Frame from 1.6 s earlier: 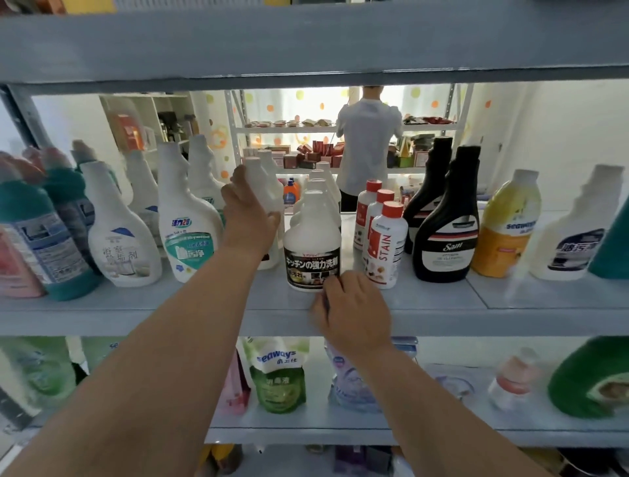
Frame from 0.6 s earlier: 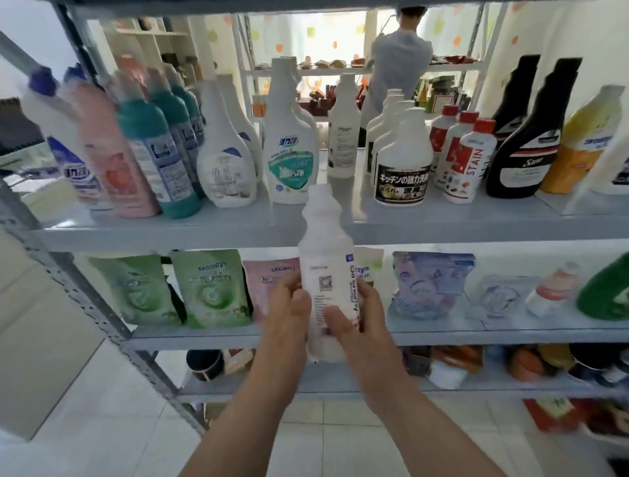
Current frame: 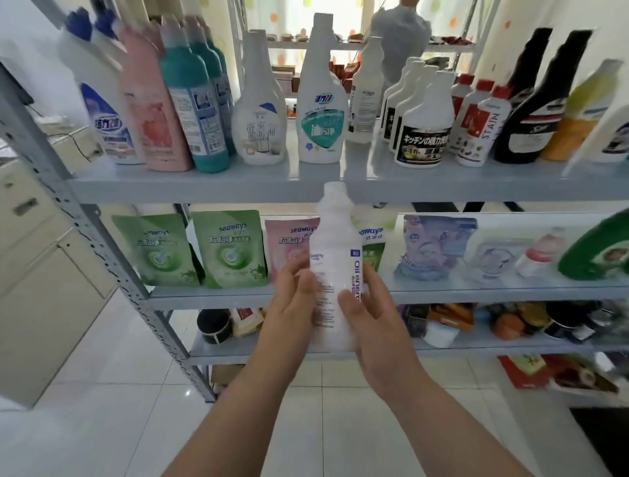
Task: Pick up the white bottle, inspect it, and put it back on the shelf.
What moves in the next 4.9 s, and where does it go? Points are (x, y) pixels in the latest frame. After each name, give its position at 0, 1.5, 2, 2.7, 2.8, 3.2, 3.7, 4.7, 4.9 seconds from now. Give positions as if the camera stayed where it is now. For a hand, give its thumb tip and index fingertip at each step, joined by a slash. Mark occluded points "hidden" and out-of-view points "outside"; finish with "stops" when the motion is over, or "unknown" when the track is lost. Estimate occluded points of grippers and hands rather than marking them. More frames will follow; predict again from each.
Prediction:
tall white Oil enemy bottle: (335, 268) (494, 281) (422, 273) (351, 285) (346, 284) (346, 257) (451, 164) (483, 112) (479, 111)
left hand: (314, 267)/(320, 260) (520, 331)/(484, 296) (396, 325)/(372, 284) (351, 345)/(332, 298) (346, 339)/(323, 292) (336, 283)/(334, 255) (413, 205)/(428, 172) (383, 90)/(360, 49) (394, 94)/(374, 51)
right hand: (341, 290)/(343, 259) (488, 295)/(469, 275) (440, 226)/(442, 243) (367, 218)/(378, 239) (367, 216)/(378, 242) (355, 236)/(354, 237) (442, 174)/(435, 165) (463, 136)/(474, 108) (460, 136)/(470, 108)

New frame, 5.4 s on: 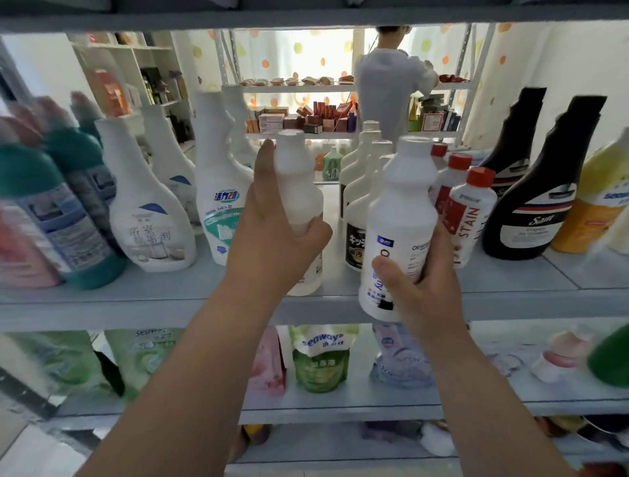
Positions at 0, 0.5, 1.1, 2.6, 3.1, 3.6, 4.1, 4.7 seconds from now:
tall white Oil enemy bottle: (398, 233) (308, 214) (313, 184) (308, 171) stops
tall white Oil enemy bottle: (296, 213) (218, 226) (227, 215) (224, 368) outside outside outside outside
left hand: (320, 221)/(270, 141) (244, 257)/(200, 205) (242, 276)/(221, 225) (190, 453)/(216, 369) outside outside outside outside
right hand: (378, 261)/(408, 211) (280, 240)/(331, 171) (307, 197)/(299, 158) (188, 472)/(217, 391) outside/(304, 453) outside outside outside

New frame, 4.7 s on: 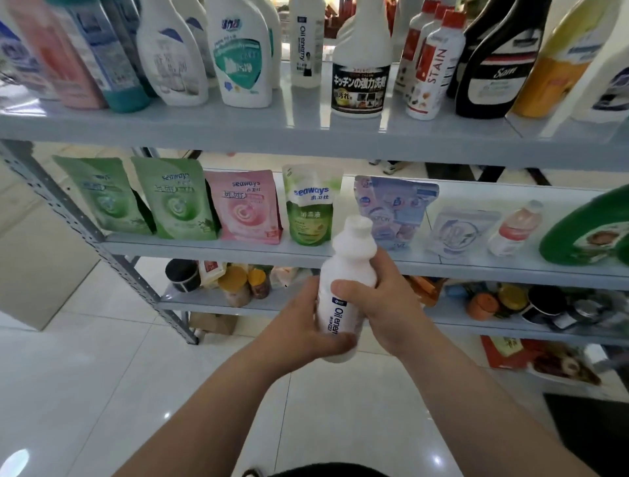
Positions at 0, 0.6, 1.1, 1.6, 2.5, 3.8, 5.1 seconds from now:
tall white Oil enemy bottle: (345, 288) (273, 284) (221, 298) (225, 240) (297, 48) (300, 38) (300, 38)
left hand: (356, 338)/(343, 280) (256, 322)/(241, 271) (215, 344)/(215, 288) (186, 271)/(181, 225) (252, 89)/(261, 69) (269, 149)/(257, 128) (326, 111)/(308, 64)
right hand: (327, 289)/(341, 246) (293, 242)/(303, 262) (216, 243)/(232, 234) (211, 230)/(218, 205) (266, 83)/(302, 13) (278, 113)/(285, 92) (387, 119)/(390, 125)

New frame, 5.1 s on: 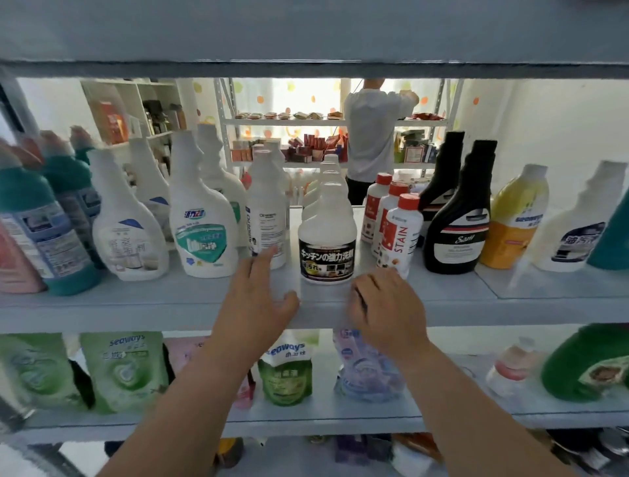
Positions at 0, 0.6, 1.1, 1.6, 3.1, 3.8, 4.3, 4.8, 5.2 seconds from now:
squat white bottle with black label: (327, 239) (325, 243) (313, 341) outside outside outside outside outside (250, 419)
left hand: (293, 290)/(272, 244) (341, 263)/(300, 238) (284, 363)/(279, 344) outside/(178, 446) outside/(390, 466) outside outside outside (227, 413)/(254, 381)
right hand: (359, 289)/(362, 292) (354, 294)/(358, 296) (340, 331)/(312, 320) outside/(223, 451) (414, 466)/(404, 433) outside outside outside (250, 436)/(284, 364)

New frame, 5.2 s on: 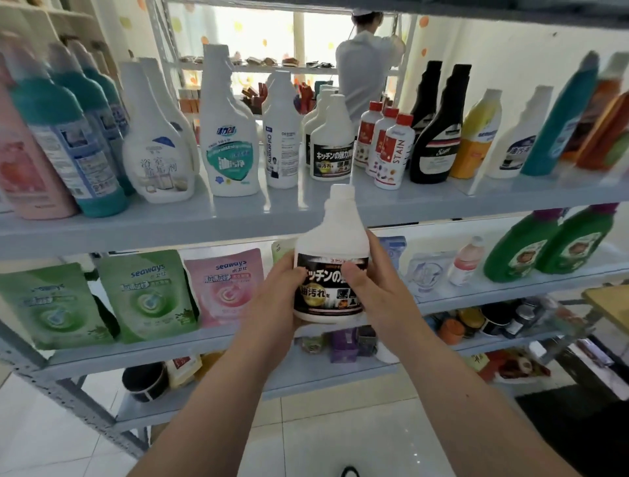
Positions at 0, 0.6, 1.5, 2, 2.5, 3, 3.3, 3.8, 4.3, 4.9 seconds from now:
squat white bottle with black label: (332, 260) (392, 155) (373, 153) (315, 161) (287, 163) stops
squat white bottle with black label: (332, 142) (336, 139) (306, 170) (232, 183) (230, 183) (280, 248) (324, 298) (332, 307) (404, 296) (432, 311)
left hand: (301, 273)/(315, 252) (346, 141)/(330, 105) (320, 178)/(295, 136) (244, 194)/(215, 146) (250, 202)/(219, 174) (277, 257)/(265, 237) (299, 326)/(306, 286) (376, 326)/(328, 290) (400, 293)/(420, 294) (491, 319)/(449, 313)
right hand: (341, 261)/(345, 227) (388, 170)/(413, 137) (369, 175)/(389, 138) (315, 176)/(330, 141) (288, 191)/(302, 166) (315, 230)/(298, 226) (341, 289)/(329, 277) (373, 310)/(369, 301) (454, 293)/(435, 283) (467, 328)/(450, 277)

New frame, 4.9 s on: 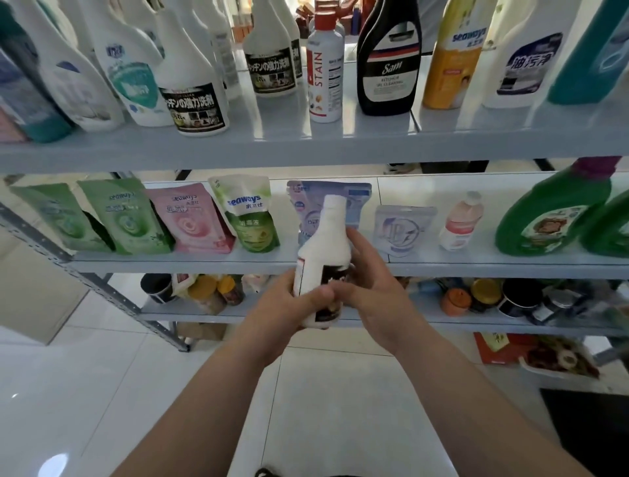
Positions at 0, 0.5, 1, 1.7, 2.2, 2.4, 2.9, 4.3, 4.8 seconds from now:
squat white bottle with black label: (323, 266) (272, 261) (233, 256) (106, 254) (139, 215) (183, 172) (306, 75) (248, 78) (236, 64)
squat white bottle with black label: (269, 51) (269, 51) (269, 51) (269, 51) (269, 51) (269, 51) (269, 51) (183, 95) (176, 97)
left hand: (337, 282)/(330, 270) (254, 271)/(280, 261) (250, 295)/(223, 245) (59, 264)/(153, 245) (125, 228)/(159, 212) (170, 200)/(175, 165) (263, 45)/(237, 10) (200, 126)/(156, 71) (195, 130)/(151, 71)
right hand: (323, 288)/(340, 230) (290, 266)/(293, 236) (246, 198)/(255, 217) (136, 223)/(120, 204) (125, 220)/(139, 180) (189, 179)/(191, 140) (300, 86)/(336, 46) (238, 94)/(270, 55) (222, 79)/(243, 39)

